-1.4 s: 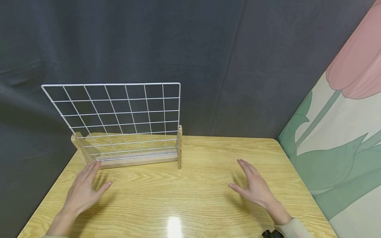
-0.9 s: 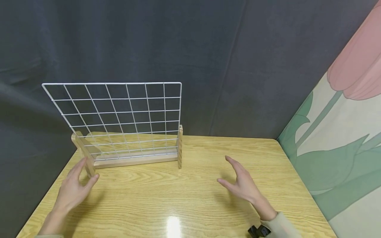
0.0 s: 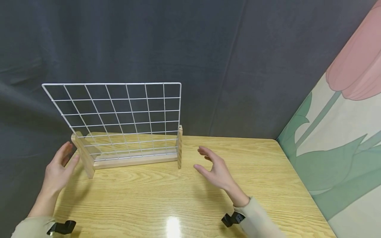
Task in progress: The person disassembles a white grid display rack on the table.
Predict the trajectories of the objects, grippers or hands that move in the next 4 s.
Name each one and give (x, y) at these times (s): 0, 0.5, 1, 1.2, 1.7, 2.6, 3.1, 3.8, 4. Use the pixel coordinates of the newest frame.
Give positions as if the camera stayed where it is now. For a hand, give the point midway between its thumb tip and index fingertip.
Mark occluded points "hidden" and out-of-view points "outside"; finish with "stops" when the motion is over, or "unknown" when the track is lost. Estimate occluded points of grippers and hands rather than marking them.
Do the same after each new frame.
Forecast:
left hand: (77, 148) (75, 139) (77, 134) (78, 133) stops
right hand: (201, 156) (186, 152) (171, 150) (166, 150) (154, 148) (143, 145) stops

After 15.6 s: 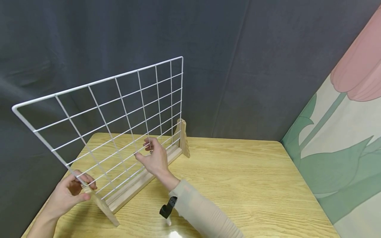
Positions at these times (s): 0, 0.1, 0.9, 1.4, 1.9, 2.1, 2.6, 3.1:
left hand: (96, 189) (97, 189) (99, 190) (100, 193) (102, 194) stops

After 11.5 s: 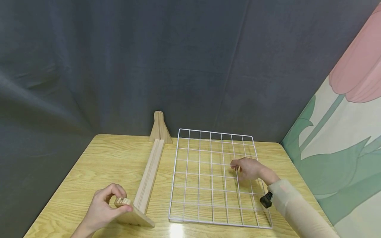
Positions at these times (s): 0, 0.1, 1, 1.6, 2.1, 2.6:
white wire grid panel: (217, 175) (217, 176) (215, 180) (214, 183) stops
right hand: (240, 175) (240, 175) (237, 179) (235, 182) stops

